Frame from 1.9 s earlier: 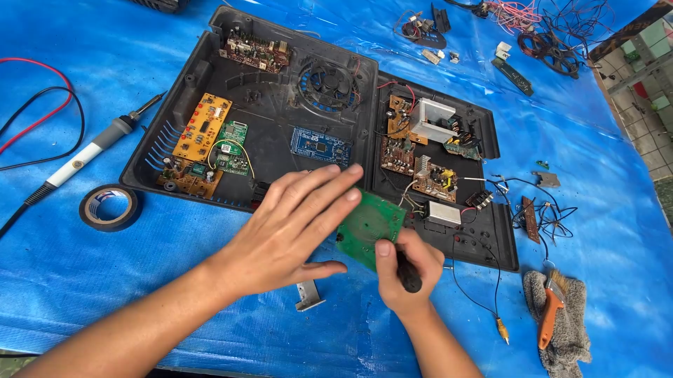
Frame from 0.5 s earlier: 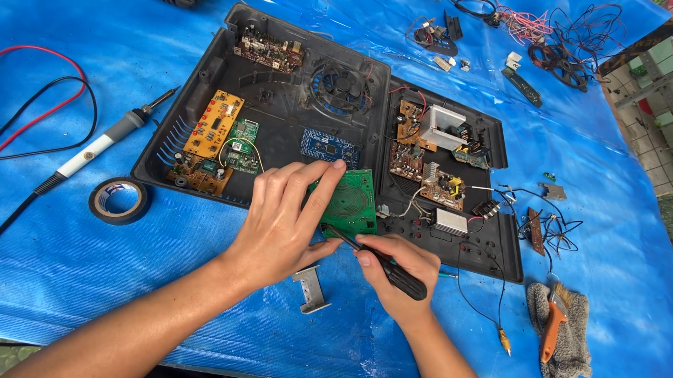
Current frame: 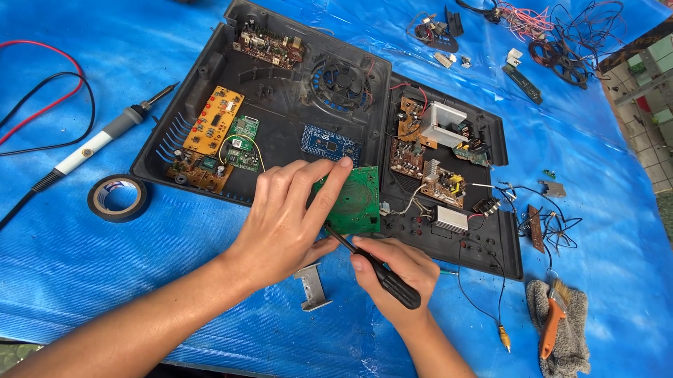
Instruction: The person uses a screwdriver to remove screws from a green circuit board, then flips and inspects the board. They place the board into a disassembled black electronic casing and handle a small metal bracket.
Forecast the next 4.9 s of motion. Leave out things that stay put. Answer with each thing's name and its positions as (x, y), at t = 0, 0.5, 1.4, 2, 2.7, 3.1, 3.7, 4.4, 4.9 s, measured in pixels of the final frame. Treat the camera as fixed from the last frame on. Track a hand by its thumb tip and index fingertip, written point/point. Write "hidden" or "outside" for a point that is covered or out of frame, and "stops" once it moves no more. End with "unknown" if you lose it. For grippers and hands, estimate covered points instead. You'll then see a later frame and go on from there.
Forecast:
green circuit board with spiral trace: (348, 201) (343, 192) (339, 191) (351, 202) (329, 202) (225, 286) (237, 297) (227, 296) (228, 289)
black screwdriver: (379, 270) (363, 277) (378, 277) (401, 301) (450, 258) (413, 276) (296, 316) (262, 326) (279, 332)
left hand: (338, 241)/(344, 163) (331, 238)/(339, 151) (344, 235)/(331, 149) (347, 242)/(345, 159) (356, 241)/(325, 149) (225, 289)/(207, 258) (222, 319)/(240, 287) (212, 308)/(226, 277) (215, 307)/(228, 271)
right hand: (355, 256)/(356, 241) (338, 257)/(345, 247) (354, 252)/(349, 242) (380, 281)/(366, 261) (444, 247)/(464, 249) (442, 301)/(417, 226) (350, 286)/(317, 322) (334, 307)/(293, 348) (377, 335)/(324, 372)

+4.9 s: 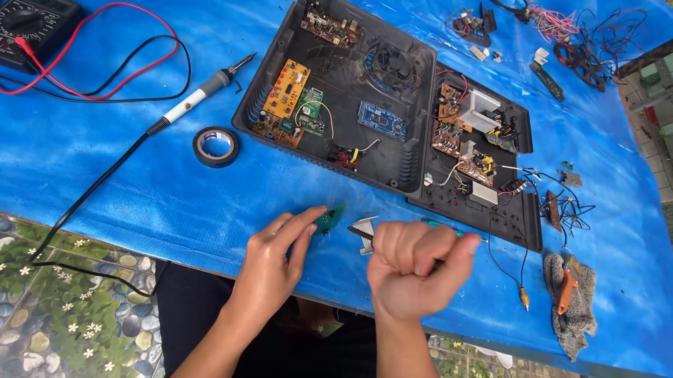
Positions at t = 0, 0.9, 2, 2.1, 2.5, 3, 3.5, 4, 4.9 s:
green circuit board with spiral trace: (324, 220) (325, 220) (326, 219) (326, 219) (324, 217) (313, 222) (345, 225) (386, 260) (398, 254)
black screwdriver: (384, 244) (351, 238) (356, 235) (381, 234) (394, 240) (487, 259) (442, 256) (455, 251) (455, 251)
left hand: (313, 233)/(324, 206) (313, 231)/(322, 204) (314, 230)/(324, 205) (314, 229)/(322, 203) (312, 229)/(321, 201) (300, 218)/(303, 187) (336, 226)/(339, 198) (377, 268)/(380, 247) (403, 257)/(376, 193)
right hand: (470, 242)/(420, 274) (392, 216)/(363, 252) (402, 209)/(373, 246) (446, 222)/(401, 256) (474, 234)/(426, 269) (546, 259)/(516, 248) (464, 240)/(469, 234) (412, 267)/(424, 244) (419, 288)/(421, 287)

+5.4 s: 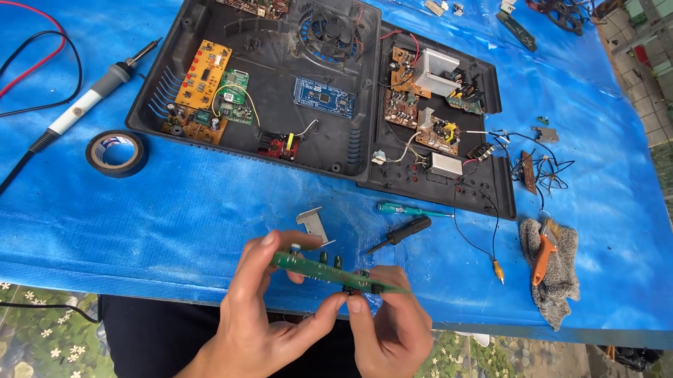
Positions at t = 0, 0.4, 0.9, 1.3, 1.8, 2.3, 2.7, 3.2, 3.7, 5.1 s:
green circuit board with spiral trace: (336, 277) (339, 302) (336, 293) (334, 282) (333, 289) (329, 291) (333, 293) (331, 294) (335, 300) (330, 295)
left hand: (340, 302)/(277, 234) (338, 307)/(270, 275) (332, 302)/(277, 266) (327, 311)/(281, 239) (332, 312)/(296, 231) (336, 318)/(296, 236) (334, 318)/(300, 236) (329, 317)/(301, 232) (331, 321)/(301, 239) (332, 322)/(295, 229)
right hand: (355, 298)/(371, 287) (351, 302)/(356, 286) (356, 297)/(357, 281) (358, 309)/(361, 301) (355, 312)/(362, 312) (357, 313)/(362, 307) (356, 313)/(363, 309) (351, 314)/(365, 316) (353, 317)/(374, 319) (359, 324)/(358, 308)

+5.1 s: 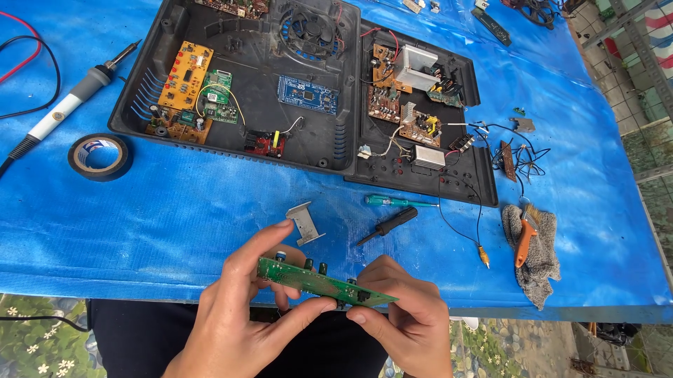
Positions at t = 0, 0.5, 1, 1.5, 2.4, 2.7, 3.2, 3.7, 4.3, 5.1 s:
green circuit board with spiral trace: (322, 285) (245, 244) (229, 221) (243, 222) (271, 227) (278, 229) (277, 231) (261, 228) (262, 228) (275, 231)
left hand: (326, 310)/(285, 222) (283, 272)/(204, 194) (262, 249)/(200, 186) (271, 248)/(209, 183) (285, 249)/(241, 189) (289, 252)/(248, 190) (289, 252)/(250, 194) (279, 248)/(229, 191) (281, 248)/(233, 189) (287, 253)/(245, 193)
right hand: (351, 309)/(350, 295) (456, 274)/(449, 268) (458, 289)/(449, 280) (425, 278)/(415, 277) (299, 252)/(290, 243) (300, 251)/(296, 248) (301, 251)/(301, 257) (350, 265)/(341, 264) (356, 284)/(345, 280) (293, 256)/(299, 241)

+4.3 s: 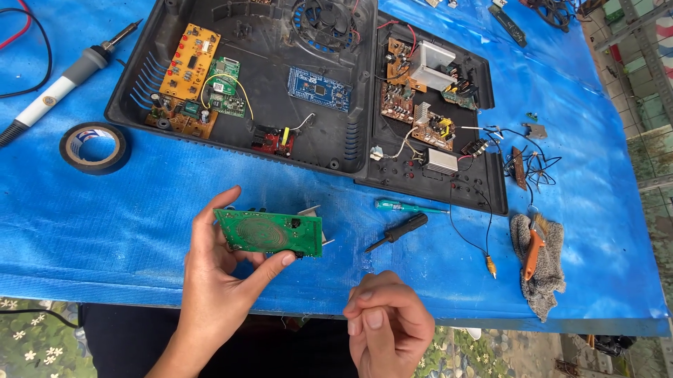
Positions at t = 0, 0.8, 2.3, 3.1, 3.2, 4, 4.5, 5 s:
green circuit board with spiral trace: (269, 233) (283, 237) (284, 238) (291, 233) (306, 226) (362, 128) (369, 157) (361, 173)
left hand: (288, 255)/(239, 190) (295, 261)/(253, 195) (275, 245)/(271, 216) (281, 237)/(279, 203) (291, 234)/(296, 197) (340, 155)/(347, 109) (360, 213)/(364, 131) (351, 183)/(343, 120)
right hand: (372, 303)/(360, 297) (302, 265)/(308, 248) (300, 257)/(299, 241) (320, 260)/(311, 241) (333, 270)/(366, 200) (363, 149)/(406, 103) (349, 165)/(399, 125) (399, 196)/(335, 152)

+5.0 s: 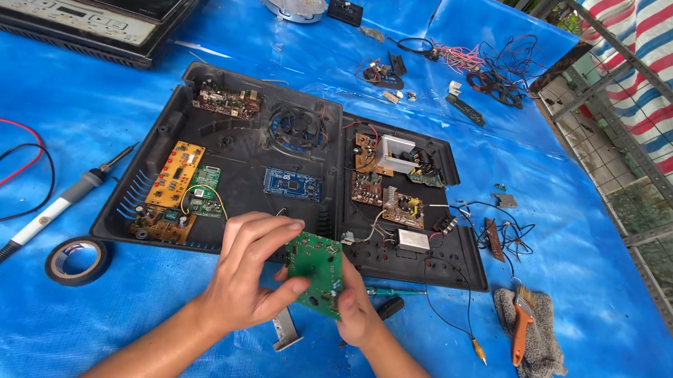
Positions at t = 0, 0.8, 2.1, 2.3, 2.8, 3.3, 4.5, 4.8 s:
green circuit board with spiral trace: (316, 273) (316, 275) (328, 259) (330, 256) (326, 230) (320, 232) (324, 237) (326, 235)
left hand: (305, 286)/(296, 229) (295, 253)/(302, 238) (299, 238)/(301, 219) (300, 235)/(299, 218) (293, 228)/(290, 209) (292, 234)/(287, 203) (293, 237)/(301, 206) (296, 242)/(302, 199)
right hand: (349, 295)/(298, 250) (346, 285)/(297, 267) (368, 256)/(304, 251) (383, 257)/(305, 252) (344, 248)/(332, 228) (331, 252)/(322, 240) (331, 251)/(330, 234) (334, 248)/(330, 235)

